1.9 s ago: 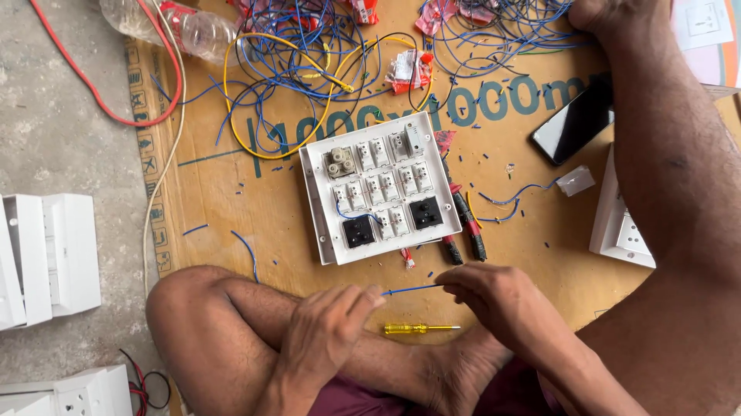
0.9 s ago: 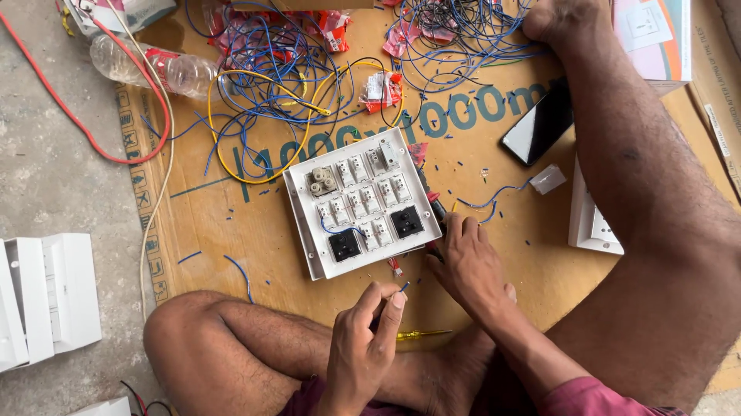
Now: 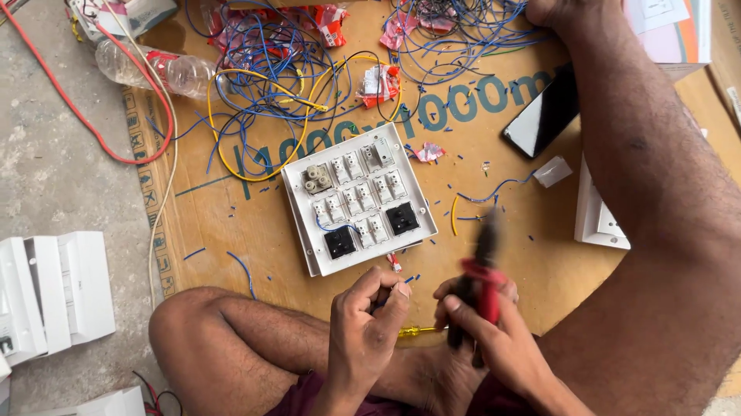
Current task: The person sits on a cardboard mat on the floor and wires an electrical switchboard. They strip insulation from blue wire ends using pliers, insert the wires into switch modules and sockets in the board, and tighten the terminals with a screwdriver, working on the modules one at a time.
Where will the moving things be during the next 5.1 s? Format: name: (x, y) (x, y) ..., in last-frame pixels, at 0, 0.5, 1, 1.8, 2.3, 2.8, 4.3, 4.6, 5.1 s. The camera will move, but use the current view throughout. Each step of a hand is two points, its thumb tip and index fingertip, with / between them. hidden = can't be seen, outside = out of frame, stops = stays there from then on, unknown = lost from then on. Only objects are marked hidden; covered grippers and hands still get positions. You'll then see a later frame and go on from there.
short blue wire: (382, 300) (385, 296) (387, 301) (383, 367) (372, 346) hidden hidden (374, 298) (380, 295)
red-handled pliers: (480, 283) (429, 307) (428, 311) (435, 335) (426, 331) (429, 331) (430, 310) (478, 239) (460, 243)
left hand: (405, 287)/(401, 299) (407, 282)/(401, 293) (406, 292)/(398, 295) (387, 337)/(393, 342) (400, 336)/(402, 340) (398, 319)/(391, 314) (420, 305)/(378, 333) (402, 299)/(369, 320) (380, 296)/(404, 288)
right hand: (449, 300)/(440, 297) (419, 339)/(420, 322) (424, 342)/(433, 328) (446, 356)/(438, 305) (436, 358)/(437, 325) (435, 368)/(435, 343) (439, 322)/(435, 307) (464, 265)/(469, 238) (455, 279)/(474, 233)

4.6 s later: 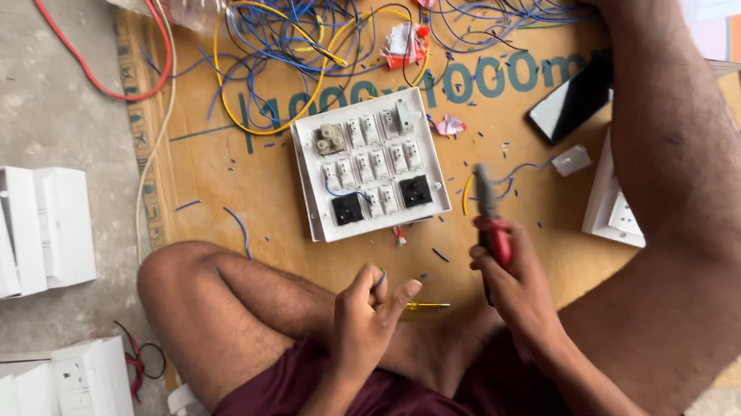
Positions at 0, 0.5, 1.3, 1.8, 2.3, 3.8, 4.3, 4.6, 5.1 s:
short blue wire: (380, 281) (390, 279) (407, 306) (401, 297) (394, 291) (366, 250) stops
red-handled pliers: (491, 229) (469, 230) (455, 245) stops
yellow screwdriver: (419, 306) (419, 306) (419, 306) (419, 306) (419, 306) (421, 193) (401, 203) (402, 203) (406, 201)
left hand: (409, 284)/(373, 303) (390, 280)/(414, 273) (393, 292)/(394, 293) (384, 280)/(385, 286) (385, 279)/(400, 264) (390, 236)/(393, 214) (391, 228)/(392, 216) stops
right hand: (475, 254)/(481, 227) (461, 267)/(485, 222) (421, 319)/(419, 307) (414, 309)/(423, 301) (394, 307)/(402, 292) (432, 194)/(439, 177) (420, 203)/(411, 185) (422, 208)/(413, 190) (427, 202)/(416, 179)

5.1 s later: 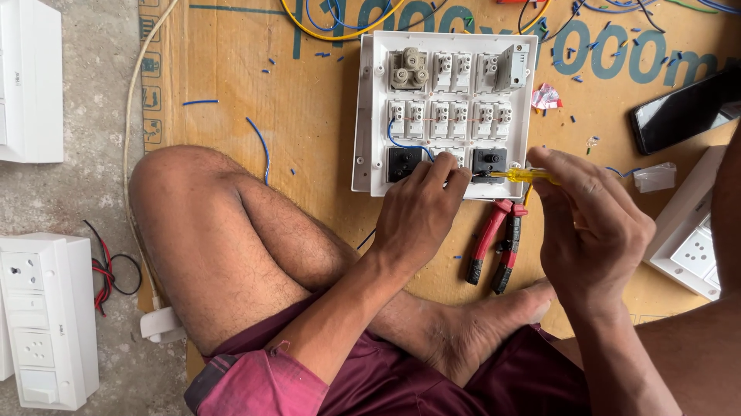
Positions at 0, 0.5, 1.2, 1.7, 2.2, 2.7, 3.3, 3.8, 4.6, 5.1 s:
yellow screwdriver: (521, 174) (517, 177) (522, 180) (521, 172) (522, 170) (521, 173) (520, 173) (521, 172) (494, 184) (474, 181)
left hand: (451, 189)/(458, 176) (454, 187)/(460, 170) (455, 186)/(461, 170) (458, 183)/(461, 168) (458, 186)/(461, 170) (459, 182)/(459, 166) (465, 178)/(459, 171) (471, 173)/(464, 159) (461, 182)/(455, 181) (467, 187)/(460, 184)
right hand: (538, 182)/(545, 150) (524, 183)/(529, 156) (533, 178)/(537, 142) (524, 175)/(535, 146) (532, 171)/(526, 140) (531, 169)/(538, 129) (520, 171)/(528, 137) (508, 185)/(514, 138) (516, 175)/(529, 135) (504, 178)/(510, 142)

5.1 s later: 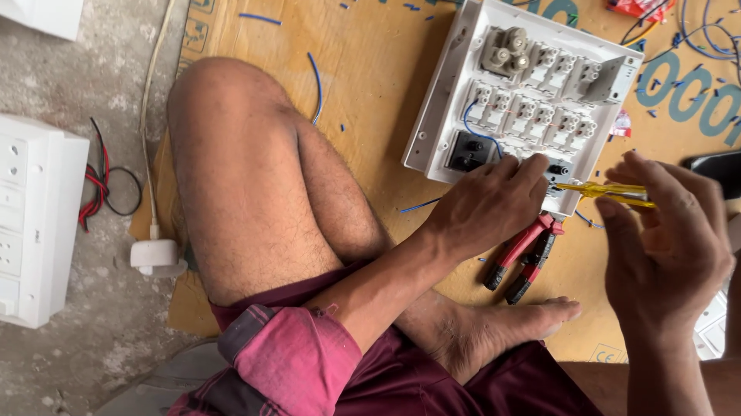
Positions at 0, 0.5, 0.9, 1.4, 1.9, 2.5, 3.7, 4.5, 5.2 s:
yellow screwdriver: (604, 192) (588, 198) (602, 194) (599, 203) (617, 202) (615, 200) (617, 196) (638, 243) (511, 262)
left hand: (525, 195)/(519, 190) (524, 189)/(508, 200) (522, 188)/(510, 194) (522, 186)/(516, 189) (520, 183)/(529, 181) (522, 179)/(534, 175) (528, 178)/(539, 172) (533, 181)/(526, 180) (538, 180)/(536, 176)
right hand: (603, 195)/(630, 159) (610, 195)/(622, 165) (621, 203)/(640, 170) (592, 205)/(617, 189) (603, 194)/(651, 168) (587, 193)/(627, 183) (592, 189)/(641, 191) (613, 212)/(693, 210) (491, 258)/(514, 235)

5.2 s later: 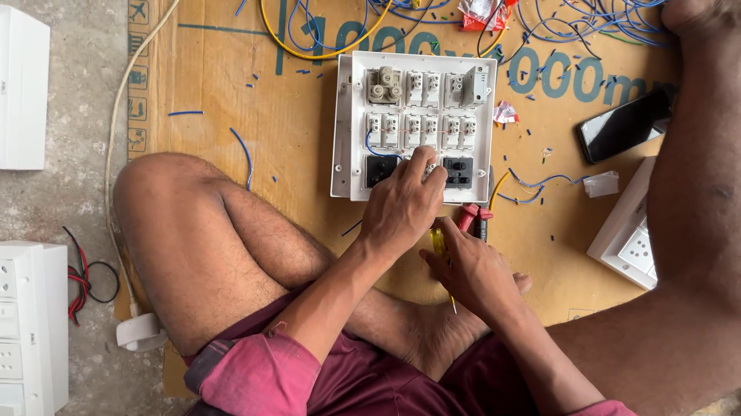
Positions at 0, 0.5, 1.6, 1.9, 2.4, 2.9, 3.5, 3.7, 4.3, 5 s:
short blue wire: (391, 206) (391, 202) (387, 202) (387, 203) (385, 203) (387, 202) (393, 194) (391, 192) (429, 157) (432, 148)
red-handled pliers: (474, 223) (474, 223) (474, 223) (474, 223) (474, 223) (474, 223) (474, 223) (474, 223) (479, 199) (492, 213)
yellow screwdriver: (442, 257) (510, 196) (476, 180) (478, 178) (467, 179) (496, 176) (537, 174) (552, 178) (468, 243) (468, 243)
left hand: (437, 181)/(433, 179) (439, 183)/(437, 174) (437, 182)/(430, 179) (438, 182)/(431, 179) (437, 181)/(430, 179) (438, 183)/(434, 178) (441, 180)/(437, 175) (442, 181)/(438, 172) (422, 164)/(415, 158) (426, 153)/(422, 148)
right hand: (423, 257)/(440, 232) (499, 204)/(515, 171) (477, 187)/(488, 163) (480, 184)/(491, 160) (470, 185)/(474, 162) (477, 169)/(525, 146) (507, 177)/(553, 142) (514, 179)/(556, 147) (445, 230)/(456, 198) (502, 223)/(518, 206)

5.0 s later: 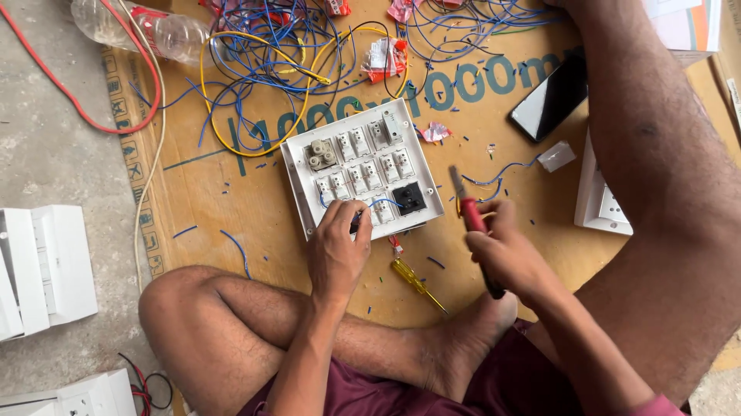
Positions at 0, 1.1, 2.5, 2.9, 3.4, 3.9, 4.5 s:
short blue wire: (370, 206) (382, 223) (392, 225) (392, 225) (386, 226) stops
red-handled pliers: (476, 229) (409, 269) (414, 270) (412, 271) stops
left hand: (366, 211)/(362, 209) (378, 226)/(372, 228) (386, 241)/(377, 243) (386, 242)/(377, 244) (376, 244)/(374, 249) (378, 242)/(377, 251) (372, 242)/(382, 264)
right hand: (469, 241)/(484, 218) (421, 313)/(419, 263) (427, 308)/(420, 263) (412, 295)/(421, 281) (415, 292)/(429, 287) (419, 295)/(421, 272) (421, 294)/(423, 281)

